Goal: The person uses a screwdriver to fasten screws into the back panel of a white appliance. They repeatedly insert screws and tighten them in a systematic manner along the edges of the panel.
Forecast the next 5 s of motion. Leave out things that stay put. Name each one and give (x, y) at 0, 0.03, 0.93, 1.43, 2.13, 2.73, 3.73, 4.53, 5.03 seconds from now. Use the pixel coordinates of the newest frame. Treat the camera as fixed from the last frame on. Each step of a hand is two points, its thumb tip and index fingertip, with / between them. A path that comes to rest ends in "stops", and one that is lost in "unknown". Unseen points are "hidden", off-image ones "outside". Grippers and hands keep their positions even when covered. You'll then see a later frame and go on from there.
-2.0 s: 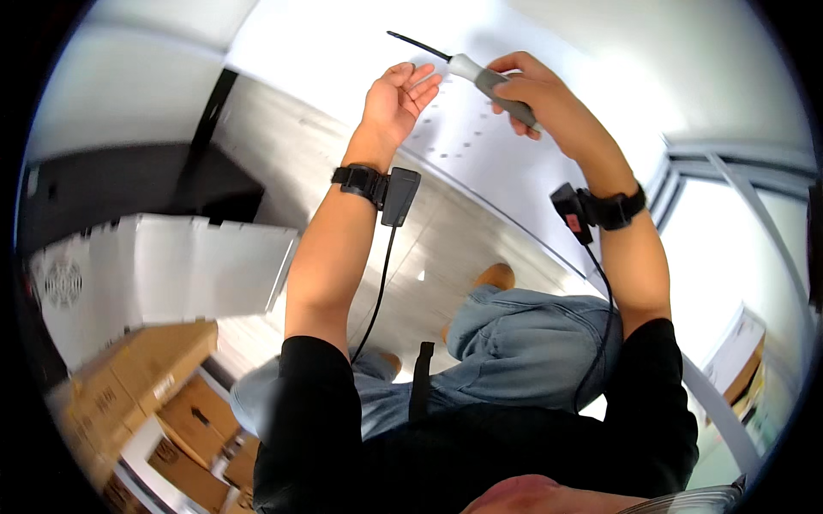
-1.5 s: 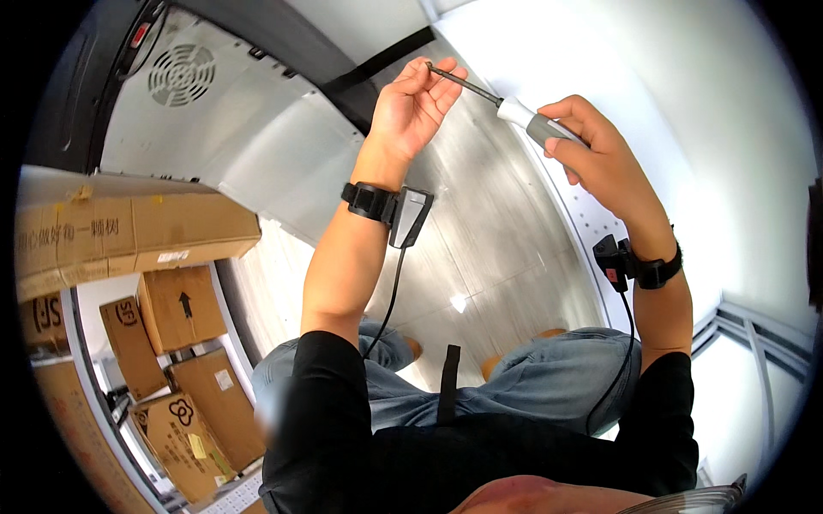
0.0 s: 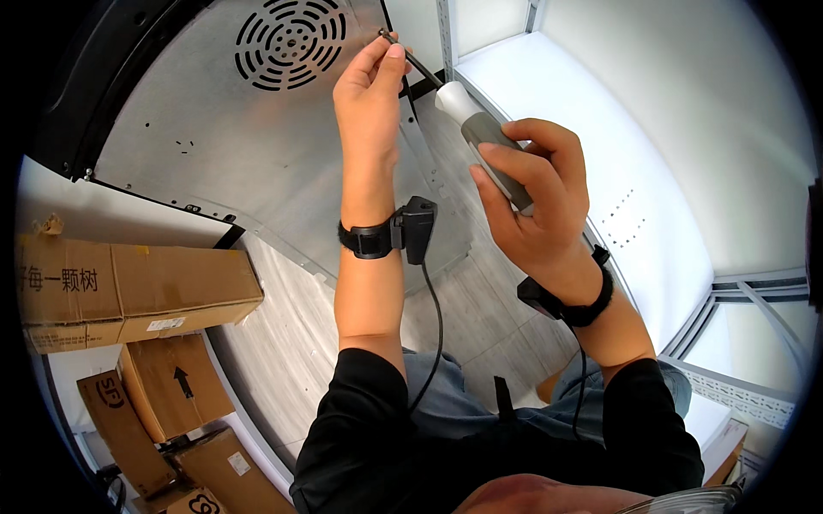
gray and white screwdriver: (463, 109) (461, 109) (460, 110) (442, 115) (446, 117) (443, 120) (449, 127) (635, 191) (637, 201)
left hand: (394, 48)/(397, 38) (395, 48)/(397, 38) (401, 56)/(427, 56) (400, 53)/(421, 58) (408, 48)/(419, 56) (400, 44)/(399, 68) (398, 53)/(407, 44) (609, 147)/(606, 147) (612, 154)/(604, 146)
right hand: (484, 169)/(491, 151) (483, 168)/(489, 149) (493, 175)/(517, 109) (448, 188)/(467, 156) (464, 180)/(482, 130) (453, 191)/(498, 139) (468, 191)/(502, 163) (633, 206)/(638, 206) (637, 214)/(639, 216)

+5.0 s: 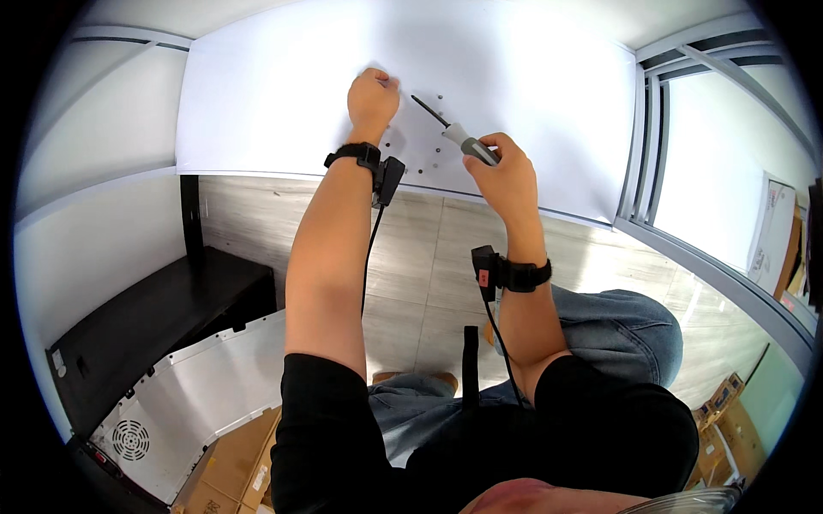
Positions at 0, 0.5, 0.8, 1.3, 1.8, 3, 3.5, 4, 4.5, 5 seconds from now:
gray and white screwdriver: (459, 136) (411, 240) (347, 419) (274, 439) (248, 435) (177, 432) (179, 419) stops
small screw: hidden hidden (298, 329) (239, 380) (222, 383) (152, 352) (151, 350) (153, 405) stops
left hand: (396, 81)/(382, 79) (321, 191)/(332, 185) (278, 363)/(283, 364) (227, 404)/(231, 405) (211, 406)/(213, 406) (154, 390)/(155, 386) (153, 388)/(155, 386) (156, 399)/(159, 398) stops
right hand: (470, 159)/(481, 148) (431, 273)/(440, 250) (364, 433)/(365, 423) (288, 451)/(284, 440) (259, 445)/(255, 438) (192, 437)/(183, 438) stops

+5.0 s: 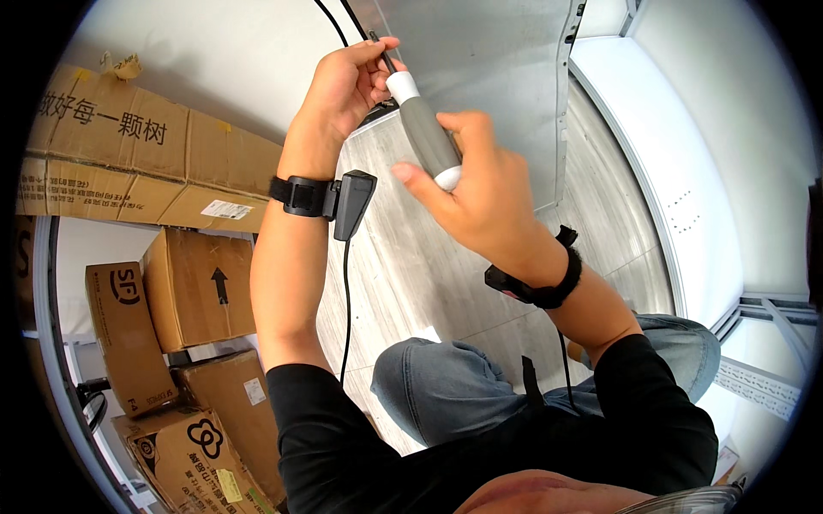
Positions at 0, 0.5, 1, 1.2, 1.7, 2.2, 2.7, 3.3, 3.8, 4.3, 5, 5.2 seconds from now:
gray and white screwdriver: (411, 104) (421, 102) (418, 105) (415, 108) (475, 125) (670, 150) (720, 209) (723, 206) (727, 221) (703, 234) (719, 184) (717, 178)
small screw: hidden hidden hidden hidden hidden hidden hidden hidden (703, 157) (662, 177) (673, 83) (671, 74)
left hand: (378, 36)/(396, 48) (394, 37)/(403, 49) (389, 38)/(399, 52) (386, 43)/(406, 43) (432, 62)/(441, 59) (657, 114)/(654, 116) (701, 177)/(698, 169) (701, 163)/(699, 164) (699, 154)/(704, 160) (658, 171)/(663, 173) (671, 82)/(671, 83) (672, 79)/(669, 74)
right hand: (411, 176)/(440, 122) (418, 157)/(450, 117) (421, 150)/(447, 117) (431, 152)/(447, 122) (510, 166)/(515, 136) (681, 171)/(680, 165) (720, 219)/(720, 221) (725, 217)/(725, 217) (730, 242)/(733, 233) (706, 255)/(713, 240) (707, 213)/(722, 202) (703, 209)/(718, 198)

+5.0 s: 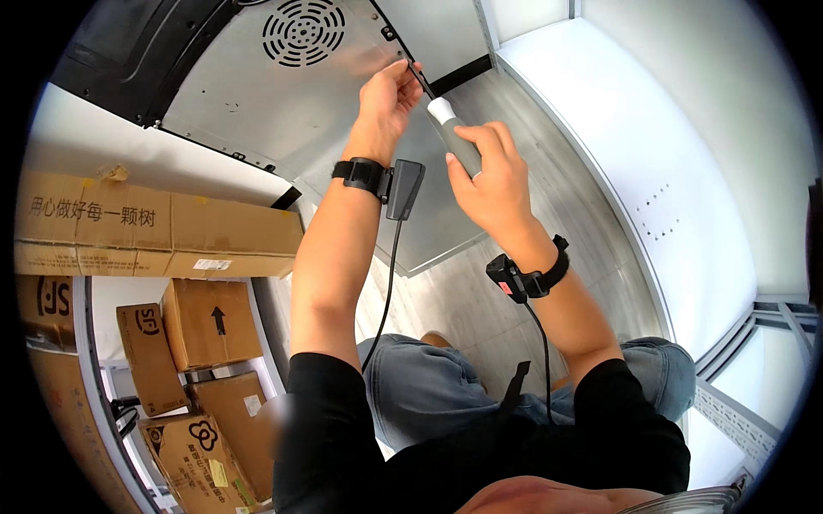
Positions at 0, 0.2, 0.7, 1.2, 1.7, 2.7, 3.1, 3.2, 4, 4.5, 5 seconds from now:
gray and white screwdriver: (445, 118) (435, 115) (437, 108) (441, 106) (437, 110) (438, 107) (439, 105) (436, 103) (433, 113) (545, 125) (633, 178)
left hand: (402, 64)/(408, 63) (399, 61)/(402, 57) (400, 58)/(408, 55) (408, 58)/(420, 59) (412, 64)/(423, 67) (418, 66)/(428, 70) (418, 61)/(424, 72) (419, 62)/(425, 71) (416, 68)/(422, 71) (528, 87)/(527, 92) (601, 133)/(593, 122)
right hand: (456, 156)/(463, 133) (444, 156)/(450, 133) (444, 148)/(452, 125) (450, 156)/(462, 118) (443, 155)/(464, 126) (447, 141)/(466, 141) (444, 139)/(467, 134) (445, 133)/(463, 137) (444, 141)/(453, 169) (557, 142)/(556, 142) (638, 188)/(636, 193)

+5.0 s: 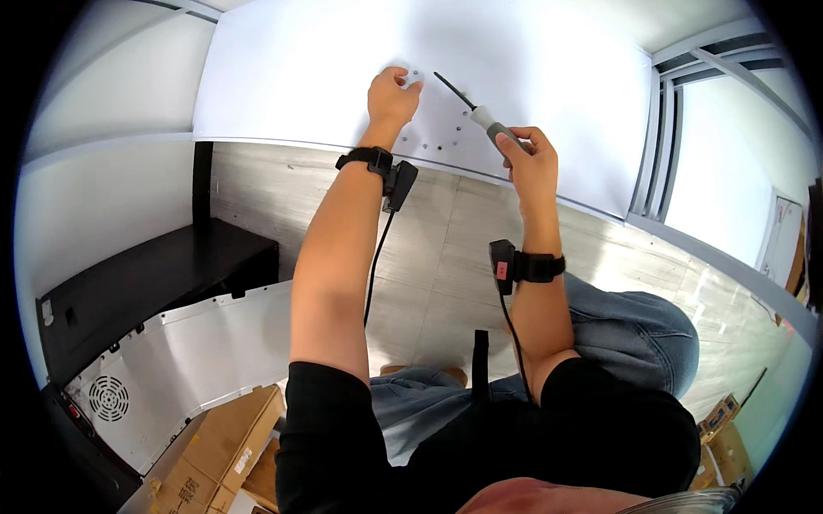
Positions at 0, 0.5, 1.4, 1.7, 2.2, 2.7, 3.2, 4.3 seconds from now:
gray and white screwdriver: (487, 122) (454, 129) outside outside (199, 492) (151, 437) (147, 429) (151, 430)
small screw: hidden hidden (281, 509) (230, 507) (169, 459) (130, 400) (126, 392) (127, 426)
left hand: (417, 82)/(402, 75) (371, 79)/(375, 79) (278, 507)/(282, 510) (225, 505)/(229, 507) (166, 457)/(169, 458) (133, 406)/(132, 396) (133, 402)/(129, 385) (136, 412)/(132, 397)
right hand: (500, 134)/(505, 135) (474, 143)/(477, 141) outside outside (210, 500)/(206, 500) (163, 445)/(157, 444) (158, 436)/(153, 436) (158, 445)/(155, 444)

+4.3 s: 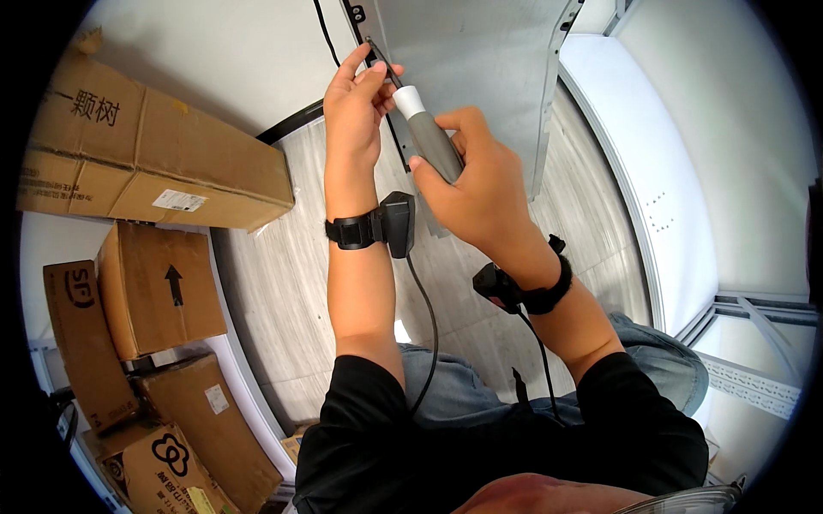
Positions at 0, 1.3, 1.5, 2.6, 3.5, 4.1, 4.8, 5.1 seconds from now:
gray and white screwdriver: (417, 114) (411, 112) (403, 113) (400, 110) (579, 128) (745, 199) (746, 201) (740, 176)
left hand: (380, 65)/(375, 51) (386, 53)/(398, 65) (382, 55)/(393, 67) (380, 48)/(392, 55) (551, 67)/(546, 69) (732, 183)/(730, 181) (731, 185)/(730, 184) (723, 143)/(724, 145)
right hand: (422, 163)/(444, 133) (411, 159)/(438, 135) (410, 156)/(427, 145) (410, 139)/(417, 143) (608, 171)/(593, 148) (747, 208)/(745, 206) (747, 207)/(746, 207) (743, 186)/(742, 182)

